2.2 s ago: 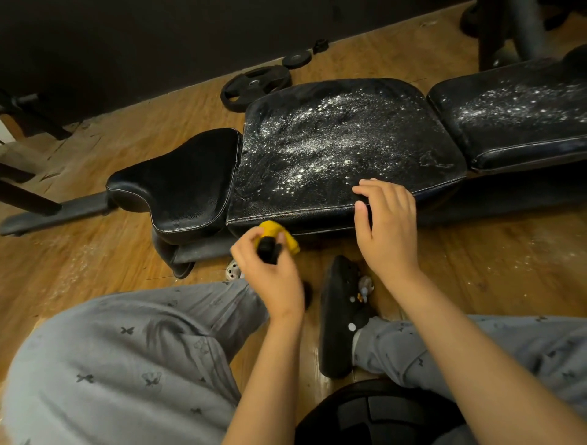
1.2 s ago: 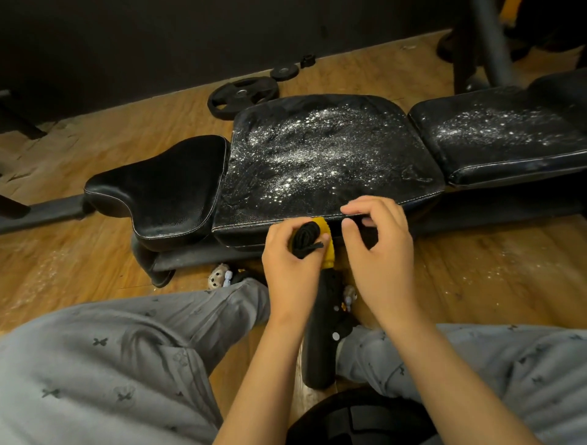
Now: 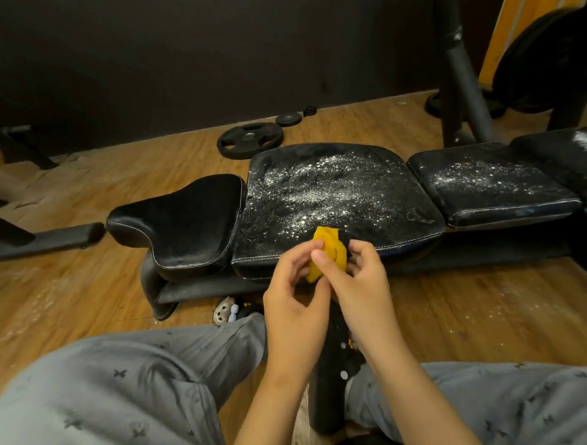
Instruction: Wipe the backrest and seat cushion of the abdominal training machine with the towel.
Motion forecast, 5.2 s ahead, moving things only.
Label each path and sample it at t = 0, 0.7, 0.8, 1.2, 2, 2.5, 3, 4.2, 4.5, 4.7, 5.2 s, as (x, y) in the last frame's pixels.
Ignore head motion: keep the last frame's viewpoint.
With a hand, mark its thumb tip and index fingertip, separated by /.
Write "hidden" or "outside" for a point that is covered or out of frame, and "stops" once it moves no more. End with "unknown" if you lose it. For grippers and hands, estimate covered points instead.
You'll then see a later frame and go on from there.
yellow and black towel: (328, 251) (305, 142) (299, 140) (253, 133) (261, 149) (252, 151) (313, 134) (362, 138) (389, 143) (389, 142) (270, 141)
left hand: (325, 272)/(319, 239) (219, 175)/(221, 163) (225, 177)/(225, 168) (240, 165)/(238, 160) (260, 157)/(251, 178) (260, 158)/(250, 178) (259, 155)/(252, 176) (260, 154)/(250, 175) (257, 152)/(252, 175) (257, 152)/(253, 175) (256, 159)/(251, 152)
right hand: (310, 252)/(334, 242) (288, 139)/(292, 132) (284, 136)/(287, 132) (242, 130)/(247, 128) (256, 155)/(259, 156) (247, 155)/(246, 154) (307, 140)/(307, 139) (352, 142)/(355, 141) (380, 146)/(382, 145) (380, 146)/(382, 145) (264, 146)/(265, 144)

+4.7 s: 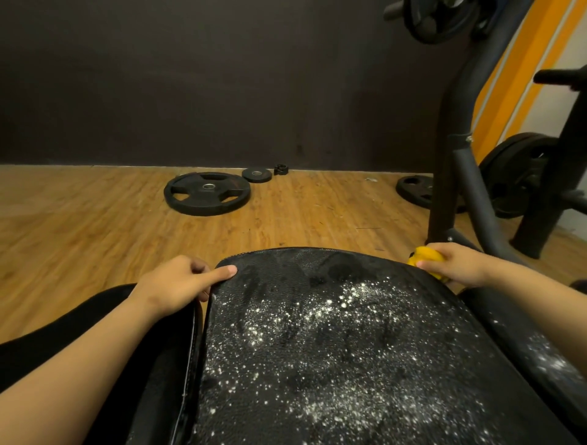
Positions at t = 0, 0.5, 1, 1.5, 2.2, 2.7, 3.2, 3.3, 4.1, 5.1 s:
yellow and black towel: (427, 261) (255, 237) (208, 283) (245, 252) (207, 279) (198, 281) (230, 270) (262, 259) (304, 253) (367, 261)
left hand: (235, 265)/(216, 292) (230, 276)/(222, 259) (242, 344)/(211, 302) (241, 345)/(215, 305) (239, 345)/(213, 304) (238, 344)/(199, 301) (237, 346)/(214, 306) (238, 347)/(217, 307) (238, 351)/(225, 311) (236, 352)/(224, 316)
right hand: (415, 264)/(415, 262) (245, 244)/(247, 239) (199, 298)/(194, 284) (233, 265)/(233, 247) (204, 294)/(197, 284) (196, 295)/(187, 286) (222, 286)/(218, 269) (252, 271)/(250, 253) (294, 256)/(297, 240) (357, 269)/(359, 255)

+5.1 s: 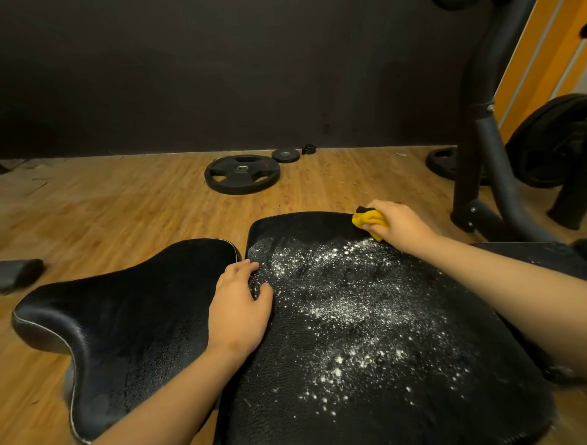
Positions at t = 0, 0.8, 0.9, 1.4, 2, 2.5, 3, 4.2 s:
yellow and black towel: (370, 221) (406, 229) (408, 241) (429, 238) (433, 246) (457, 274) (436, 237) (475, 286)
left hand: (266, 278)/(257, 256) (265, 278)/(256, 257) (265, 278)/(256, 257) (265, 279)/(257, 260) (285, 344)/(287, 314) (284, 347)/(284, 320) stops
right hand: (361, 228)/(364, 216) (401, 237)/(399, 226) (406, 253)/(400, 240) (425, 248)/(421, 236) (436, 253)/(425, 236) (464, 284)/(450, 263) (437, 243)/(432, 229) (477, 294)/(482, 284)

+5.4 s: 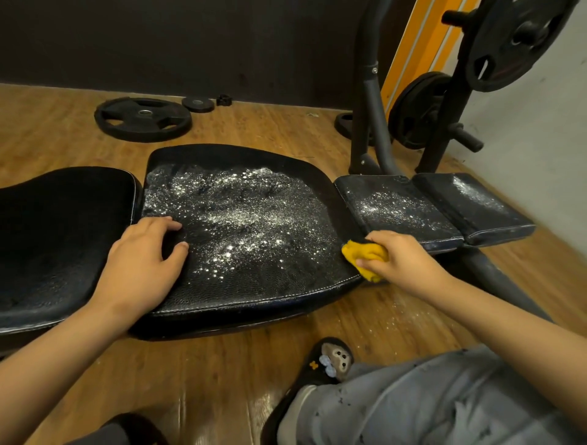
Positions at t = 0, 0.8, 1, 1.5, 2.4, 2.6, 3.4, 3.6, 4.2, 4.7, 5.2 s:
yellow and black towel: (364, 259) (334, 270) (342, 263) (324, 261) (325, 217) (321, 240) (329, 198) (319, 192) (309, 178) (306, 206) (293, 186)
right hand: (356, 265)/(364, 253) (322, 275)/(332, 262) (332, 268)/(340, 255) (315, 270)/(319, 254) (320, 221)/(327, 213) (316, 248)/(316, 231) (322, 203)/(329, 195) (313, 195)/(321, 190) (306, 180)/(312, 174) (301, 213)/(303, 198) (286, 189)/(293, 176)

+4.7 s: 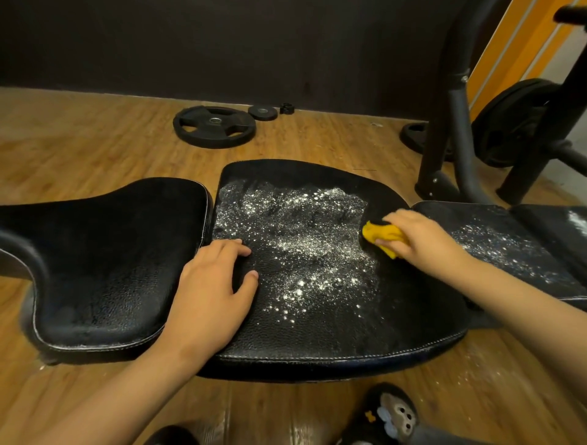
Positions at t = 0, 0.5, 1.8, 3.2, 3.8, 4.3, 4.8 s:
yellow and black towel: (382, 237) (368, 212) (352, 230) (332, 178) (314, 234) (306, 174) (289, 229)
left hand: (253, 269)/(251, 249) (253, 267)/(252, 249) (252, 268)/(250, 247) (248, 263)/(252, 247) (249, 265)/(248, 246) (231, 299)/(236, 274) (231, 295)/(234, 273)
right hand: (377, 245)/(380, 226) (360, 215)/(368, 200) (345, 234)/(349, 219) (325, 179)/(334, 171) (304, 241)/(306, 227) (302, 175)/(313, 168) (281, 236)/(282, 222)

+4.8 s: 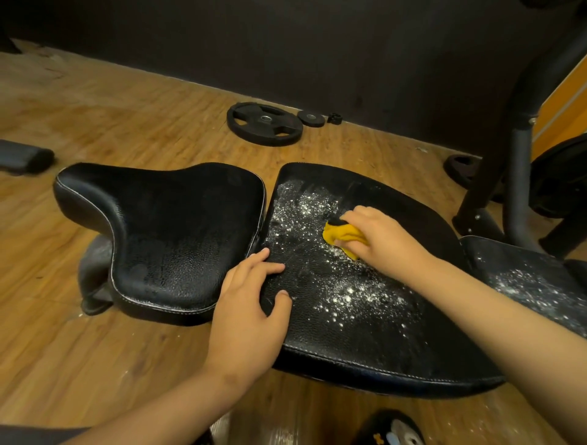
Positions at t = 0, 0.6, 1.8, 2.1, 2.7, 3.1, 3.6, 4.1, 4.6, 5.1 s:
yellow and black towel: (342, 236) (318, 196) (319, 191) (306, 168) (287, 199) (289, 151) (282, 216) (271, 258) (292, 175) (271, 267)
left hand: (286, 287)/(291, 267) (287, 290)/(291, 267) (319, 206)/(320, 192) (306, 180)/(303, 167) (284, 208)/(281, 196) (288, 159)/(287, 152) (276, 227)/(281, 219) (266, 272)/(272, 265) (286, 179)/(289, 166) (266, 284)/(272, 271)
right hand: (334, 241)/(337, 228) (314, 200)/(319, 188) (409, 232)/(403, 222) (409, 231)/(401, 222) (406, 232)/(404, 221) (405, 229)/(402, 220) (403, 231)/(403, 224) (441, 292)/(427, 275) (438, 302)/(431, 283) (438, 303)/(433, 283)

